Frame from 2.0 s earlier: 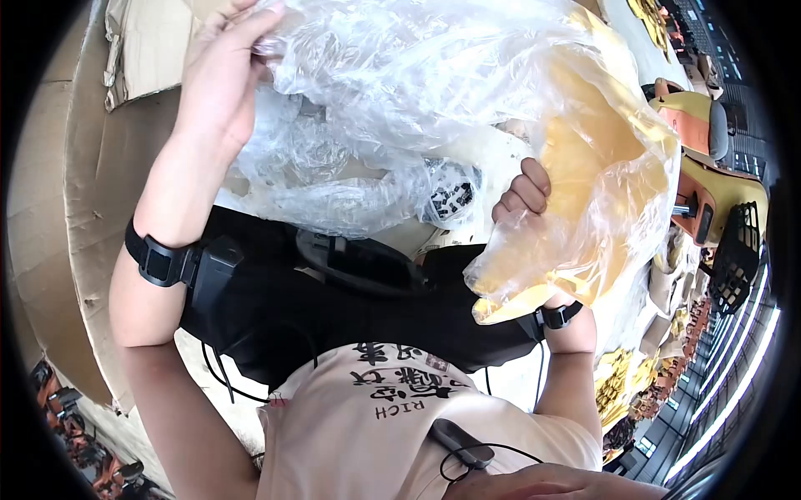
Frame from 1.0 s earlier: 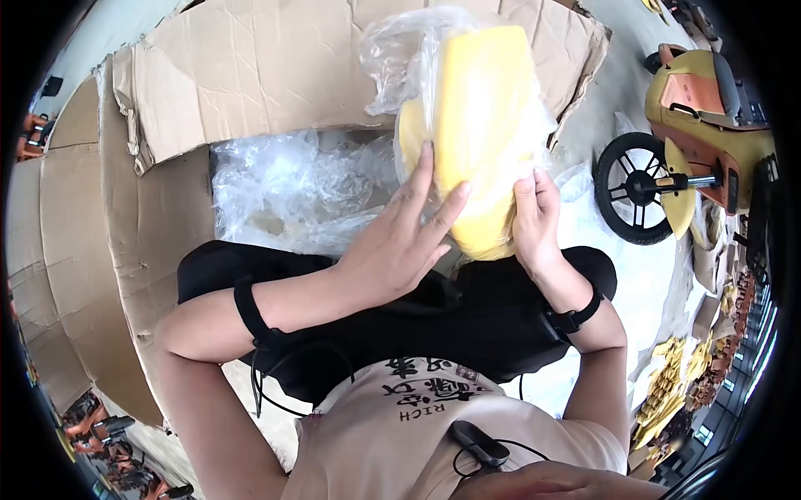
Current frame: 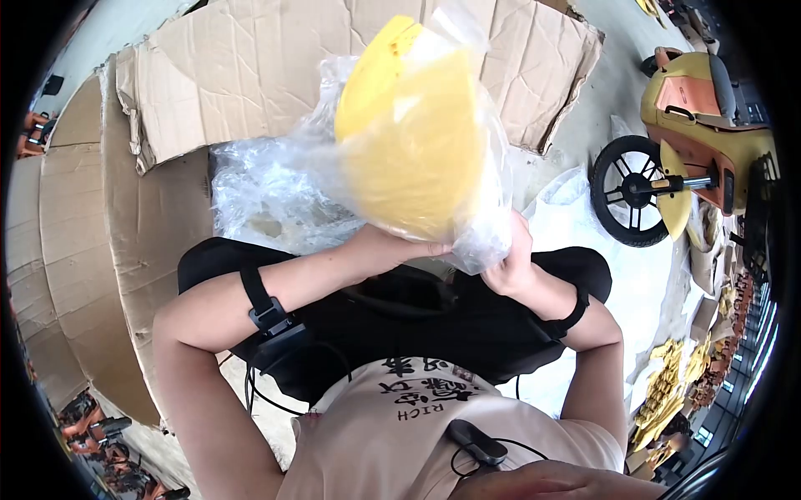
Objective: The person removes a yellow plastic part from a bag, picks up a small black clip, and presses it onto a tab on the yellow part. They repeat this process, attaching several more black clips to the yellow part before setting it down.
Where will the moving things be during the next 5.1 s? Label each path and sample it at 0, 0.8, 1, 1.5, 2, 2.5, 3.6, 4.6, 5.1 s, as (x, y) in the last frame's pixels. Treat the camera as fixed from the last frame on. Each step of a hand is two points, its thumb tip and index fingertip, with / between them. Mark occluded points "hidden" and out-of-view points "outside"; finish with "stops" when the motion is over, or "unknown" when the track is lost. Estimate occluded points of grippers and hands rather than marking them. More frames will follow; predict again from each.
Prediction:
yellow plastic panel: (411, 137) (470, 116) (472, 112) (449, 80) (500, 159) (527, 124) (535, 209) (506, 188) (523, 197)
clear plastic bag: (407, 150) (445, 121) (436, 121) (413, 124) (455, 165) (406, 118) (428, 146) (412, 200) (394, 161)
left hand: (450, 242)/(442, 196) (394, 153)/(412, 141) (395, 164)/(408, 146) (377, 145)/(387, 122) (424, 162)/(425, 150) (316, 111)/(318, 107) (274, 118)/(284, 114) (381, 209)/(401, 155) (343, 178)/(351, 167)
right hand: (477, 228)/(469, 197) (548, 176)/(519, 146) (578, 174)/(566, 114) (485, 196)/(501, 139) (578, 155)/(544, 130) (618, 146)/(596, 117) (630, 170)/(619, 147) (595, 152)/(565, 131) (602, 153)/(579, 127)

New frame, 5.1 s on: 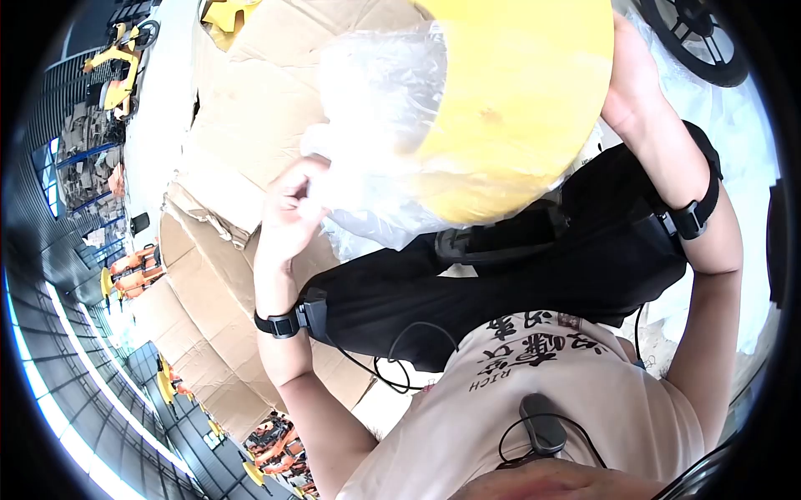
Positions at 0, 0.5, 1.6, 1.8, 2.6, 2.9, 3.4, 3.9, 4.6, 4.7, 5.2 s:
yellow plastic panel: (519, 100) (505, 83) (482, 105) (438, 134) (413, 192) (442, 202) (431, 192) stops
clear plastic bag: (382, 144) (358, 184) (347, 194) stops
left hand: (338, 192)/(338, 180) (297, 235)/(303, 230) (419, 178)/(412, 128) (400, 166)/(409, 143) (345, 174)/(405, 165) (411, 207)/(432, 196) (406, 191)/(422, 185) (405, 188)/(421, 174) stops
right hand: outside outside outside/(500, 1) (493, 37)/(470, 57) (480, 232)/(467, 227) (520, 172)/(497, 179) (555, 122)/(548, 115) (537, 128)/(531, 123) (540, 132)/(539, 128) (540, 128)/(537, 125) (537, 124)/(535, 116)

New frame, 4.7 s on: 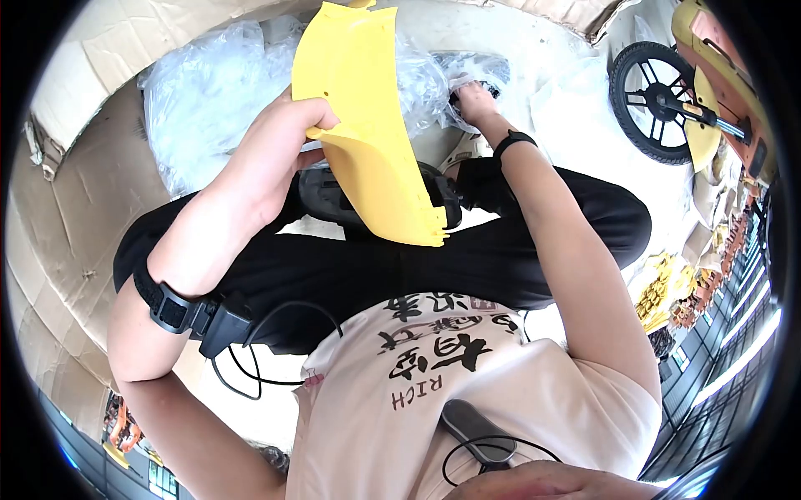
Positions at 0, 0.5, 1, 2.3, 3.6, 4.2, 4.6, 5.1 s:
yellow plastic panel: (363, 125) (363, 126) (362, 127) (363, 141) (388, 128) (405, 116) (411, 116) (409, 93)
handful of black clips: hidden hidden (473, 104) (540, 75) (531, 118) (542, 105) (565, 85) (575, 103)
small black clip: hidden hidden hidden hidden hidden (530, 83) (552, 54) (556, 51)
left hand: (335, 108)/(347, 97) (337, 106)/(348, 98) (338, 109)/(347, 89) (331, 146)/(347, 90) (340, 128)/(363, 90) (349, 150)/(369, 80) (367, 137)/(375, 61) (369, 125)/(357, 41)
right hand: (459, 97)/(456, 92) (457, 91)/(456, 83) (477, 63)/(467, 60) (540, 44)/(469, 46) (551, 100)/(486, 85) (559, 85)/(496, 64) (580, 62)/(542, 42) (586, 63)/(549, 42)

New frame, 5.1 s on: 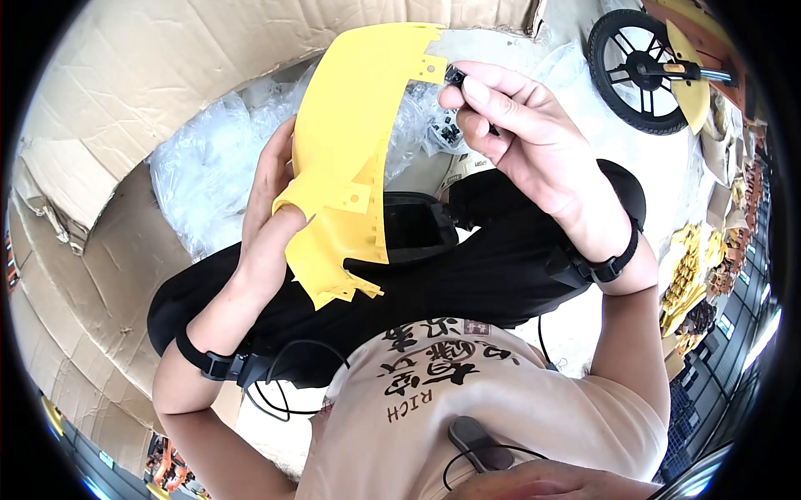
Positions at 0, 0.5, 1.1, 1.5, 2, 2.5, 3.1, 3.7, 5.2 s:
yellow plastic panel: (344, 156) (350, 151) (358, 142) (365, 150) (363, 157) (359, 177) (337, 175) (335, 175) (358, 149)
handful of black clips: (488, 122) (506, 86) (510, 92) (507, 101) (495, 108) (482, 116) (471, 125) (442, 141) (438, 185)
small black clip: (454, 76) (463, 74) (460, 87) (455, 97) (451, 85) (434, 79) (397, 51) (385, 51) (449, 86)
small black clip: hidden hidden hidden hidden hidden hidden (449, 92) (429, 143) (397, 205)
left hand: (308, 199)/(297, 117) (316, 188)/(292, 115) (311, 196)/(296, 106) (323, 200)/(306, 110) (328, 196)/(309, 107) (328, 201)/(307, 123) (314, 199)/(292, 118) (312, 194)/(291, 124) (316, 191)/(290, 106)
right hand: (486, 77)/(449, 68) (486, 82)/(470, 87) (478, 92)/(467, 95) (472, 104)/(462, 104) (476, 91)/(455, 95) (472, 89)/(434, 97) (473, 83)/(415, 92) (450, 135)/(404, 127) (405, 199)/(406, 215)

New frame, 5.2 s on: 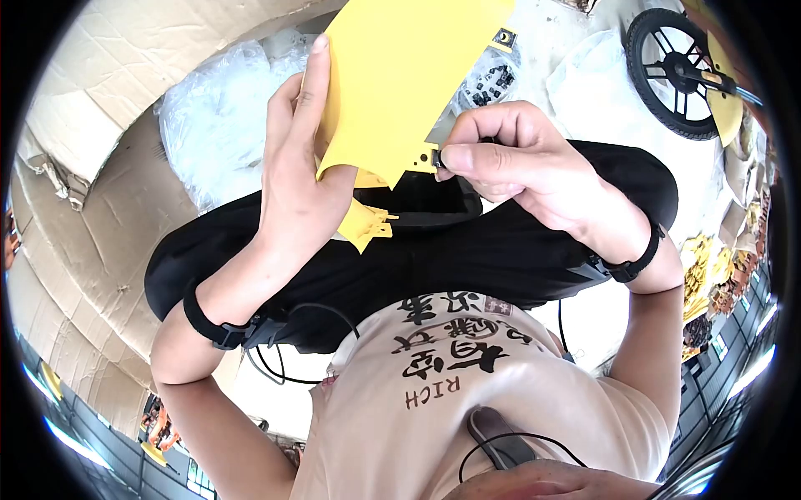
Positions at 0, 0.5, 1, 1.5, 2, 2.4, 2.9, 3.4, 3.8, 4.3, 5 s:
yellow plastic panel: (394, 94) (400, 98) (403, 104) (370, 143) (364, 141) (351, 143) (354, 165) (368, 178) (372, 185) (370, 183) (367, 180)
handful of black clips: (488, 141) (485, 134) (481, 127) (478, 121) (479, 125) (443, 133) (463, 148) (481, 164) (474, 170) (456, 175) (455, 150)
small black clip: (504, 39) (504, 41) (518, 21) (414, 12) (403, 6) (337, 9) (373, 23) (384, 43) (400, 53) (385, 55) hidden
small black clip: (438, 159) (429, 158) (429, 159) (383, 101) (377, 91) (335, 54) (356, 53) (368, 60) (384, 69) (372, 72) (350, 59)
small black clip: hidden hidden hidden hidden hidden hidden (421, 145) (412, 169) (405, 181) (388, 183) (374, 150)
left hand: (340, 139)/(321, 38) (351, 135)/(335, 40) (371, 142)/(348, 43) (355, 142)/(331, 79) (342, 137)/(321, 82) (325, 128)/(331, 108) (320, 100)/(351, 113) (331, 103)/(364, 120) (343, 111)/(374, 129) (337, 119)/(371, 129) (324, 117)/(363, 128)
right hand: (450, 152)/(446, 172) (448, 154)/(430, 169) (448, 151)/(415, 175) (482, 78)/(413, 82) (492, 80)/(427, 93) (456, 122)/(405, 109) (440, 148)/(418, 150) (426, 172)/(419, 165) (420, 183)/(415, 177) (403, 184)/(406, 180) (437, 133)/(387, 131)

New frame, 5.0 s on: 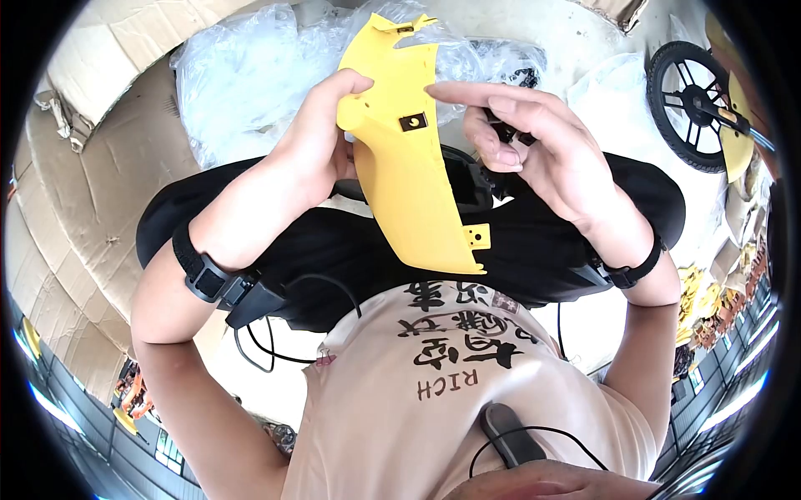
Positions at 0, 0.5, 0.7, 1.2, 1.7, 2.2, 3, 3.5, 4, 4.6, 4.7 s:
yellow plastic panel: (400, 150) (394, 135) (397, 136) (385, 122) (356, 100) (353, 97) (352, 96) (349, 90) (341, 90) (367, 97) (377, 99)
handful of black clips: (507, 129) (518, 118) (525, 115) (515, 108) hidden hidden (503, 141) hidden hidden hidden hidden
small black clip: (404, 27) (392, 11) (398, 15) (364, 3) (300, 3) outside outside outside outside outside (323, 4)
small black clip: (412, 121) (399, 112) (402, 118) (381, 88) (335, 70) (343, 75) (341, 71) (336, 68) (327, 72) (351, 83) (369, 91)
small black clip: hidden hidden (505, 97) (506, 87) (492, 109) (469, 121) (446, 135) (455, 121) (423, 147) (450, 151) (466, 153)
left hand: (370, 77)/(401, 99) (358, 59)/(392, 81) (362, 60)/(395, 82) (341, 54)/(375, 69) (295, 54)/(327, 54) (294, 50)/(322, 47) (289, 48)/(310, 48) (292, 47)/(316, 45) (291, 48)/(311, 45) (312, 53)/(343, 53) (325, 65)/(354, 65)
right hand: (495, 108)/(440, 99) (528, 94)/(479, 82) (531, 76)/(469, 62) (531, 83)/(477, 73) (504, 98)/(475, 101) (487, 113)/(474, 126) (451, 138)/(458, 148) (473, 102)/(457, 131) (451, 129)/(411, 136) (604, 78)/(558, 100) (595, 81)/(552, 102)

